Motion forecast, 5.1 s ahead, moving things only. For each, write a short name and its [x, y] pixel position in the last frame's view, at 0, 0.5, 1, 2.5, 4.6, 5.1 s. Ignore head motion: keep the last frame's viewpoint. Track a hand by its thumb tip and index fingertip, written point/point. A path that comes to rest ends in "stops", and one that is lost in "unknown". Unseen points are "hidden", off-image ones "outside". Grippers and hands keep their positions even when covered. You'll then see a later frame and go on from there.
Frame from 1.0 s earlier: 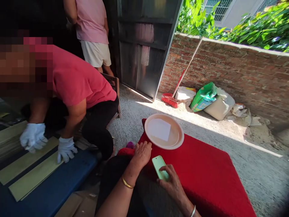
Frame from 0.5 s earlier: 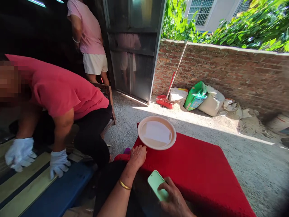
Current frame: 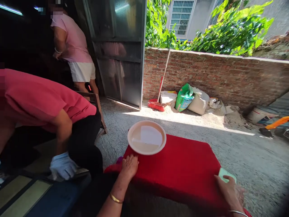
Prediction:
light green scrub brush: [227, 178] [161, 158] [158, 161] [200, 151] [205, 151] [183, 146]
left hand: [136, 162]/[137, 160] [136, 161]/[136, 159] [152, 165]/[152, 163] [203, 159]/[198, 152] [209, 158]/[203, 153] [188, 153]/[184, 148]
right hand: [214, 170]/[215, 172] [157, 163]/[158, 159] [157, 167]/[157, 162] unknown

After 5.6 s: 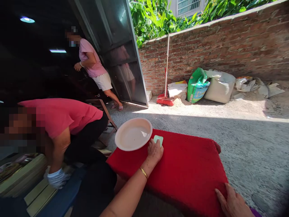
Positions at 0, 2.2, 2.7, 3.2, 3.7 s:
light green scrub brush: [158, 142] [195, 164] [217, 178] [146, 170] [207, 190]
left hand: [163, 146]/[161, 142] [142, 174]/[147, 169] [133, 169]/[135, 168] [130, 161]/[133, 162] [130, 161]/[132, 162]
right hand: [218, 201]/[217, 190] [188, 165]/[196, 164] [204, 175]/[216, 179] [147, 177]/[148, 167] [197, 189]/[208, 190]

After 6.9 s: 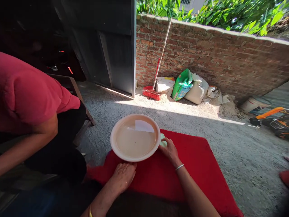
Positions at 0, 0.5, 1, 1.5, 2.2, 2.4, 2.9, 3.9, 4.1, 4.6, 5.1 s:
light green scrub brush: [163, 140] [179, 134] [203, 135] [160, 129] [162, 138] [184, 146] [168, 157] [210, 184] [153, 191] [224, 196] [165, 184]
right hand: [161, 143]/[163, 140] [175, 137]/[179, 136] [199, 135]/[203, 135] [159, 133]/[160, 131] [158, 143]/[160, 140] [178, 148]/[182, 146] [165, 163]/[167, 159] [202, 186]/[206, 185] [156, 205]/[155, 192] [213, 194]/[218, 195] [165, 200]/[165, 187]

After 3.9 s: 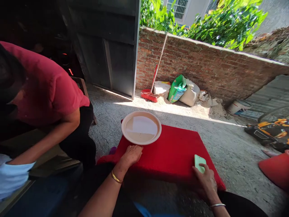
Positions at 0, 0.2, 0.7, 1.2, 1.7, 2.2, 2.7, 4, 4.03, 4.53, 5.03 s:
light green scrub brush: [200, 164] [157, 170] [210, 172] [166, 163] [168, 165] [187, 155] [160, 155] [181, 156] [189, 157] [174, 158] [197, 155]
left hand: [141, 152]/[140, 154] [140, 153]/[140, 154] [141, 152]/[141, 153] [141, 151]/[142, 153] [141, 152]/[142, 154] [138, 151]/[140, 153] [135, 151]/[135, 153] [150, 158]/[152, 160] stops
right hand: [194, 166]/[197, 166] [160, 179]/[158, 171] [202, 171]/[206, 172] [167, 174]/[166, 165] [168, 173]/[169, 166] [181, 157]/[184, 155] [159, 163]/[159, 158] [179, 165]/[179, 160] [186, 163]/[187, 159] [177, 165]/[176, 160] [192, 158]/[194, 157]

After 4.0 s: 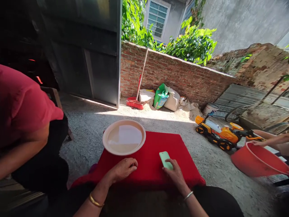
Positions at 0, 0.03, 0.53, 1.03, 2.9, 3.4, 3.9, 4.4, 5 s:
light green scrub brush: [166, 160] [172, 160] [159, 164] [179, 156] hidden [178, 137] [172, 132] [154, 130] [177, 135]
left hand: [135, 169]/[136, 170] [135, 169]/[136, 170] [135, 170]/[137, 171] [135, 169]/[137, 169] [141, 166]/[143, 158] [141, 168]/[143, 158] stops
right hand: [164, 170]/[164, 164] [170, 166]/[171, 162] [162, 170]/[161, 165] [176, 160]/[177, 158] unknown

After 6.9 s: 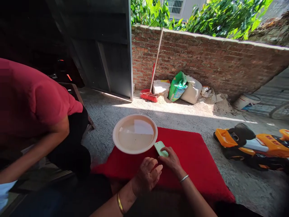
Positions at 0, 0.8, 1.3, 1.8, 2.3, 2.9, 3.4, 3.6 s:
light green scrub brush: [161, 149] [196, 169] [152, 181] [192, 176] [171, 196] [159, 164] [186, 174] [143, 168]
left hand: [158, 171]/[162, 166] [154, 161]/[157, 161] [151, 157]/[154, 157] [155, 163]/[158, 163] [167, 208]/[176, 180] [158, 169]/[158, 158] [185, 184]/[187, 172] [144, 173]/[146, 164]
right hand: [162, 155]/[162, 151] [184, 177]/[185, 171] [156, 192]/[154, 182] [189, 185]/[191, 179] [168, 213]/[170, 191] [210, 175]/[209, 176] [217, 174]/[216, 172] [217, 175]/[215, 172]

